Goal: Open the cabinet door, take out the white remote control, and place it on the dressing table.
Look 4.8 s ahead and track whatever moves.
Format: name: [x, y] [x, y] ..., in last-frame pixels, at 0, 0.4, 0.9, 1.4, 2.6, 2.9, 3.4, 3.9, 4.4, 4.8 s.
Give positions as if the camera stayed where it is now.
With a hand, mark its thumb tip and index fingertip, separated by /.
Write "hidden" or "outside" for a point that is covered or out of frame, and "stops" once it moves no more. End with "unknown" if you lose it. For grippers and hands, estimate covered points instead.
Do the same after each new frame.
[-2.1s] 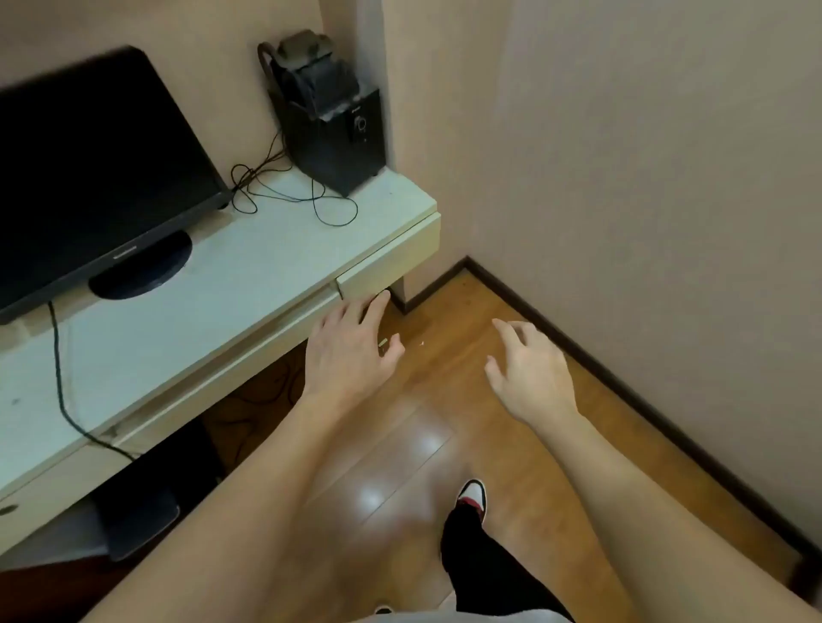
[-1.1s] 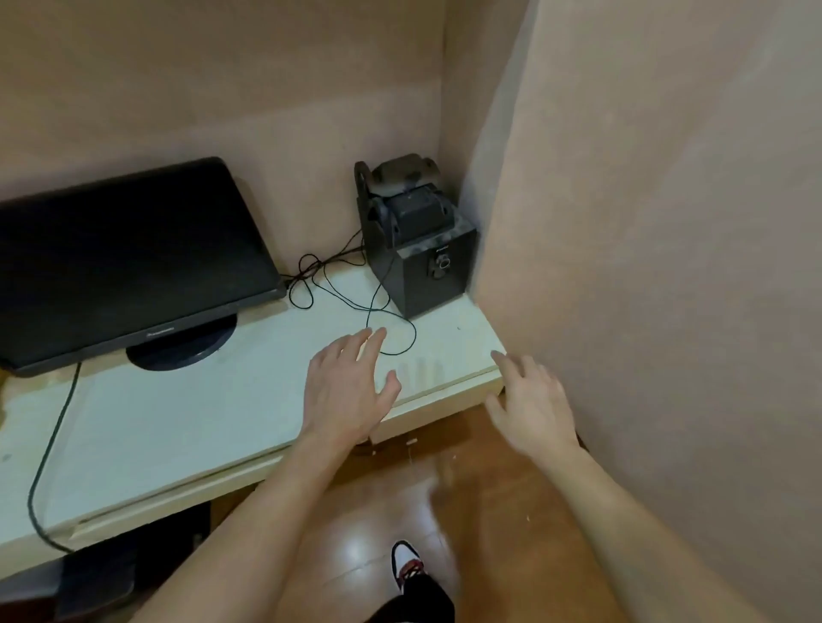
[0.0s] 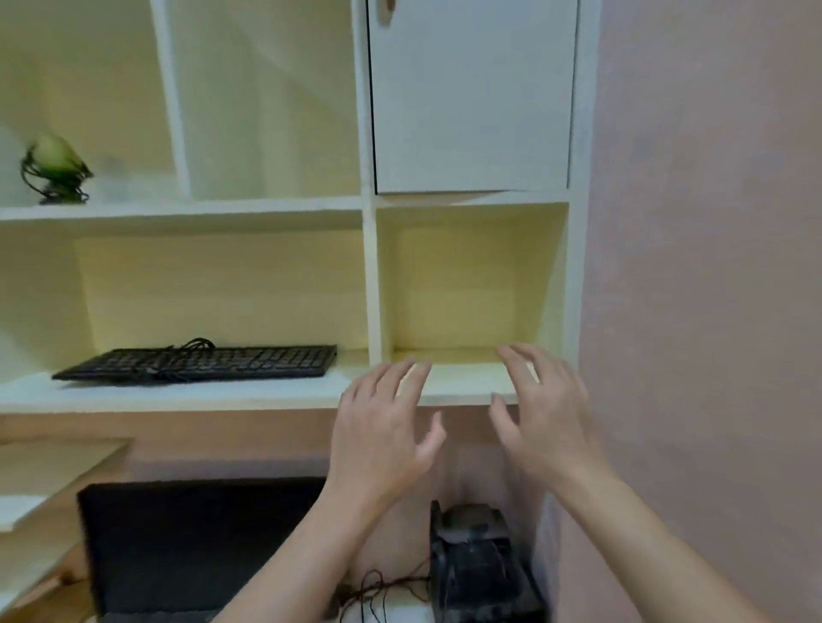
white cabinet door: [473, 90] [473, 90] [473, 90] outside outside outside [625, 14] stops
left hand: [436, 416]/[423, 364] [390, 230]/[372, 181] [382, 193]/[344, 115] [398, 205]/[365, 116] [398, 202]/[363, 120] [446, 189]/[411, 116] [500, 185]/[467, 104] [396, 224]/[363, 156] [382, 231]/[354, 157] [385, 235]/[354, 158]
right hand: [500, 400]/[505, 355] [484, 239]/[490, 182] [409, 58]/[422, 19] outside/[401, 2] outside outside outside [479, 170]/[479, 126] [383, 206]/[390, 177] [388, 202]/[394, 185]

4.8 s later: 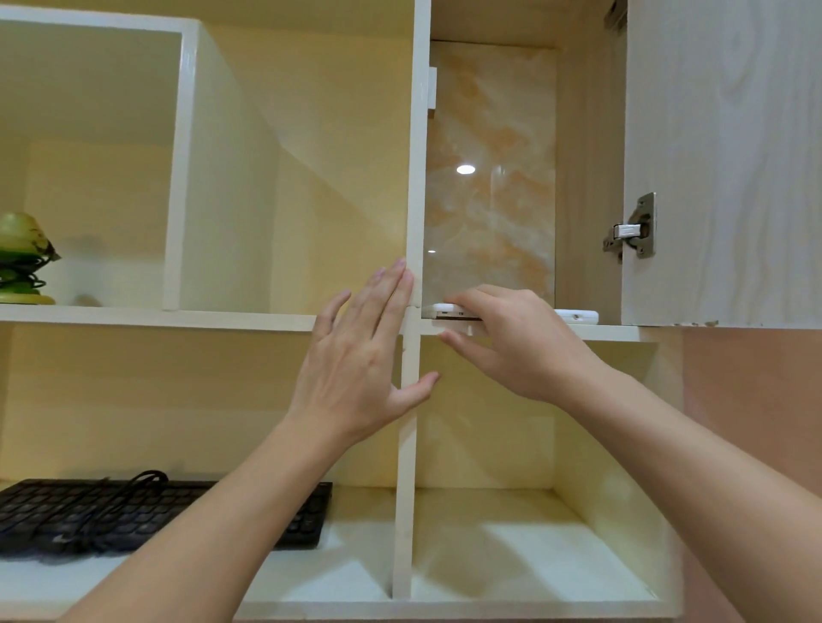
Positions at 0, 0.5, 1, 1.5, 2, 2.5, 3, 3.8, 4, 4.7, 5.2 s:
white remote with red face: [455, 310] [485, 319] outside outside outside outside hidden hidden hidden hidden hidden
left hand: [433, 371]/[401, 274] [468, 364]/[436, 321] [554, 617]/[571, 595] outside outside outside unknown
right hand: [441, 330]/[445, 307] [538, 334]/[523, 309] outside outside outside outside unknown

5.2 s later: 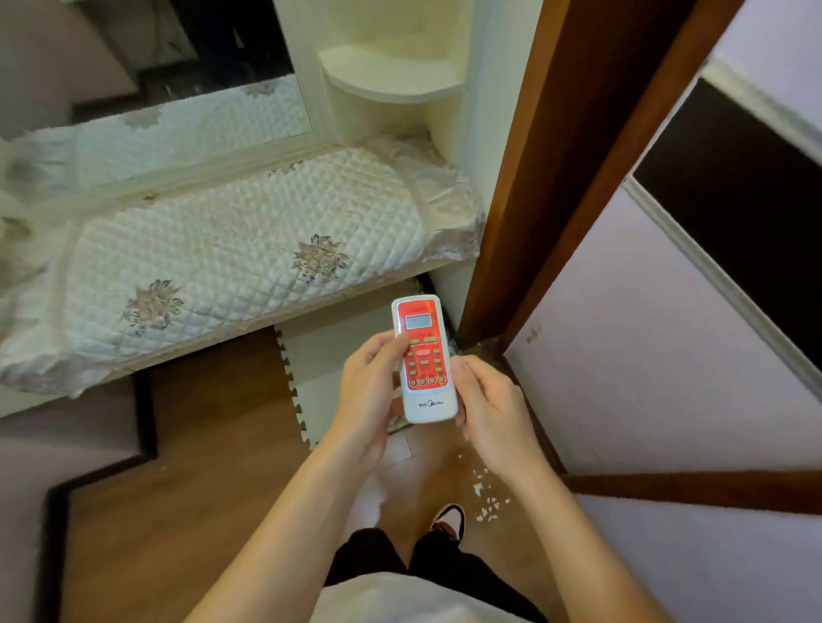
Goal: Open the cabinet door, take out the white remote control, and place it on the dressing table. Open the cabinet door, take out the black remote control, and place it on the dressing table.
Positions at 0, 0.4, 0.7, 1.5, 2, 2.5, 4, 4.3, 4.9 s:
white remote with red face: [424, 358] [388, 298] [356, 248] [371, 200] [374, 210] [371, 210] [371, 210] hidden hidden
left hand: [405, 337]/[425, 341] [372, 277]/[390, 277] [342, 234]/[352, 232] [361, 194]/[364, 198] [367, 205]/[365, 207] [368, 201]/[353, 194] [248, 384]/[203, 402] [216, 593]/outside outside
right hand: [449, 367]/[431, 377] [422, 290]/[413, 318] [382, 239]/[371, 259] [380, 187]/[376, 198] [388, 204]/[383, 210] [392, 200]/[396, 196] [280, 343]/[260, 333] [244, 498]/[210, 492] outside

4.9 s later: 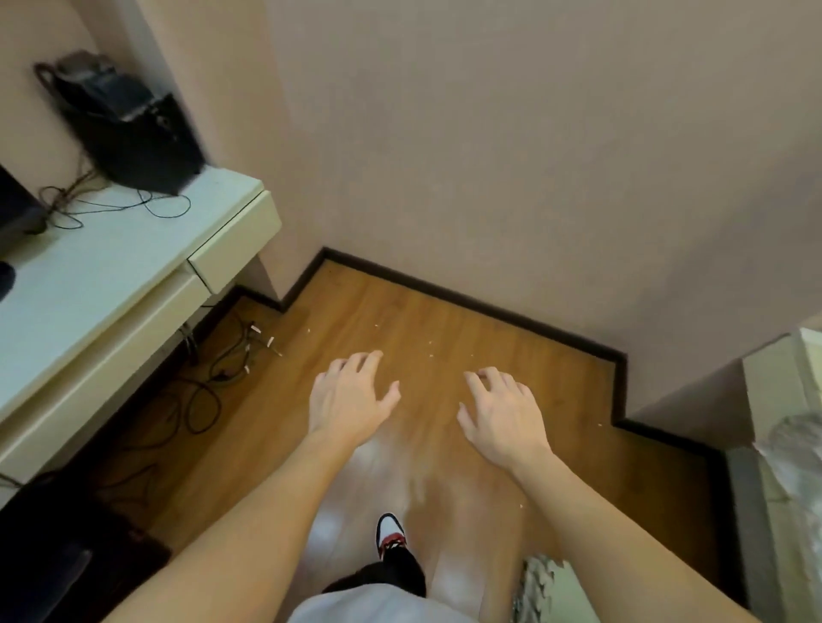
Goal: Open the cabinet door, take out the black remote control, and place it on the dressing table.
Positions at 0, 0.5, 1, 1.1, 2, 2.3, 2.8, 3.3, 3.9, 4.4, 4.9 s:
left hand: [396, 381]/[377, 351] [322, 296]/[303, 278] [304, 205]/[284, 195] [299, 191]/[278, 183] [162, 145]/[139, 143] [144, 113]/[123, 119] outside outside outside outside outside
right hand: [460, 405]/[468, 379] [384, 306]/[390, 287] [352, 203]/[351, 192] [348, 187]/[346, 178] [204, 149]/[200, 145] [174, 118]/[166, 114] outside outside outside outside outside

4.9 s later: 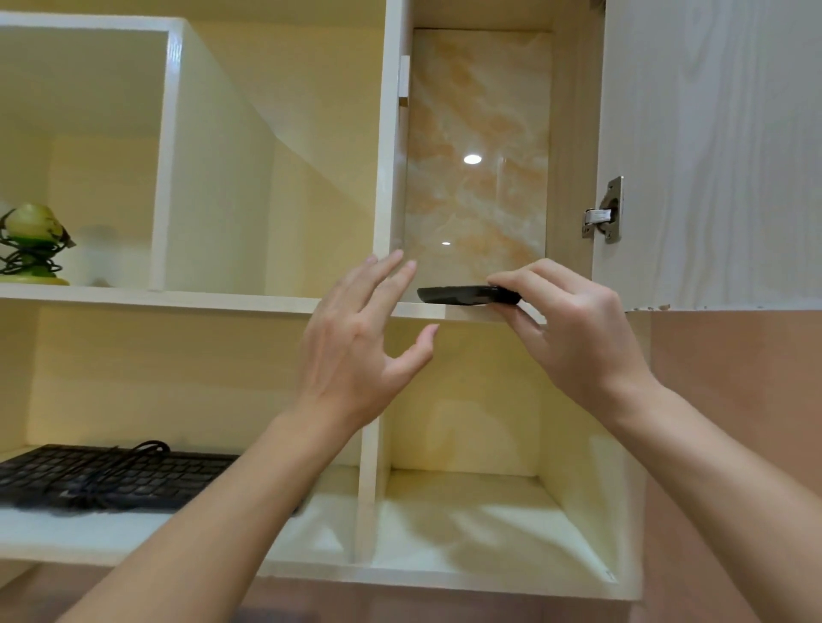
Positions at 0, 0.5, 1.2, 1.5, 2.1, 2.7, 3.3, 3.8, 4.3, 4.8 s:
black remote control: [469, 294] [487, 437] outside outside outside hidden hidden hidden hidden hidden
left hand: [432, 325]/[412, 266] [485, 405]/[510, 424] outside outside outside unknown
right hand: [505, 296]/[498, 281] [548, 513]/[546, 493] outside outside outside unknown

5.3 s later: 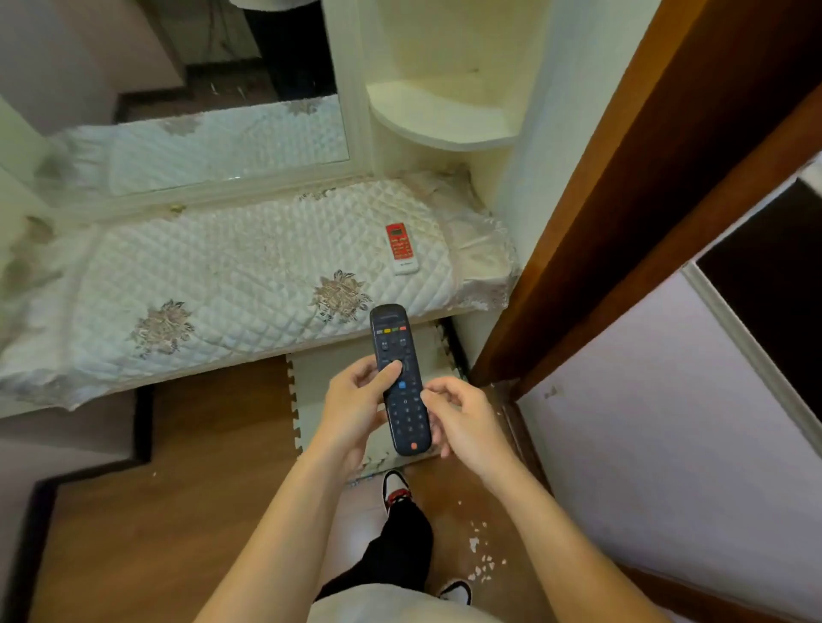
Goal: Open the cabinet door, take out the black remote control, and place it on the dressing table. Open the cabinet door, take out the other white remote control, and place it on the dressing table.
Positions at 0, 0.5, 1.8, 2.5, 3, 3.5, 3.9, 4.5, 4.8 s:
black remote control: [401, 380] [357, 291] [357, 253] [357, 253] [357, 253] [357, 253] hidden hidden hidden
left hand: [398, 367]/[403, 363] [354, 282]/[357, 285] [355, 253]/[337, 242] [385, 248]/[362, 224] [360, 263]/[335, 244] [286, 421]/[242, 418] outside unknown
right hand: [424, 393]/[417, 395] [374, 299]/[370, 302] [388, 253]/[389, 244] [418, 266]/[415, 241] [390, 268]/[383, 245] [314, 387]/[291, 367] outside outside unknown

